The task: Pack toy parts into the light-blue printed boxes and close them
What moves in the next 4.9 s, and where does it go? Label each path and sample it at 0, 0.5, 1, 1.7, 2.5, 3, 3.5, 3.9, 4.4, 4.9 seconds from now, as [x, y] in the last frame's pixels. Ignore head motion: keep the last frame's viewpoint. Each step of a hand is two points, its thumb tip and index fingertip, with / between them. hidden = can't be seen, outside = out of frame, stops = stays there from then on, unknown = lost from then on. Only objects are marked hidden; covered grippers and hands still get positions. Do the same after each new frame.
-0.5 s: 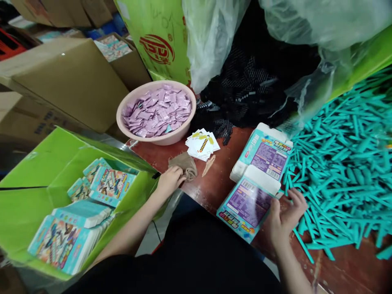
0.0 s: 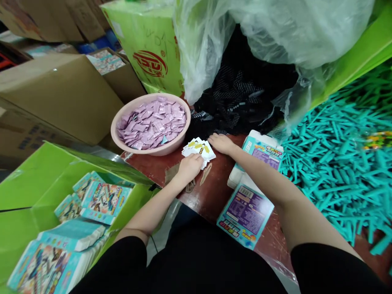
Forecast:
light-blue printed box: [246, 214] [246, 214] [246, 214] [239, 220] [237, 224] stops
white card with pickaxe picture: [201, 149] [199, 151] [259, 168] hidden hidden hidden hidden hidden hidden hidden
clear bag of colourful bricks: hidden hidden hidden hidden hidden hidden hidden [317, 215] [279, 204] [303, 194]
left hand: [202, 159]/[202, 162] [200, 159]/[201, 160] [248, 158]/[253, 156] [172, 124]/[169, 120] [278, 191]/[273, 186] [286, 188]/[281, 181] [275, 161]/[274, 161] [267, 199]/[269, 196] [278, 205]/[279, 187] [277, 205]/[275, 190]
right hand: [213, 143]/[210, 141] [216, 147]/[213, 145] [323, 142]/[341, 133] [255, 195]/[251, 197] [309, 237]/[295, 231] outside outside [336, 234]/[342, 234] [293, 210]/[292, 206] [303, 200]/[309, 196]

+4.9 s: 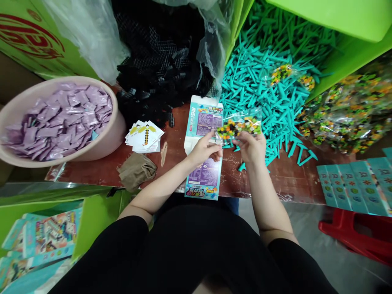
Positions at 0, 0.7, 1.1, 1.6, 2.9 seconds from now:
light-blue printed box: [204, 176] [204, 176] [204, 178] [205, 184] [230, 205]
clear bag of colourful bricks: [239, 128] [221, 135] [212, 157] hidden hidden
left hand: [223, 146]/[222, 135] [198, 154]/[200, 153] [197, 162]/[199, 160] [196, 167]/[196, 164] [229, 213]/[232, 198]
right hand: [239, 132]/[244, 128] [227, 127]/[227, 125] [211, 154]/[209, 154] [221, 167]/[218, 167] [253, 223]/[246, 203]

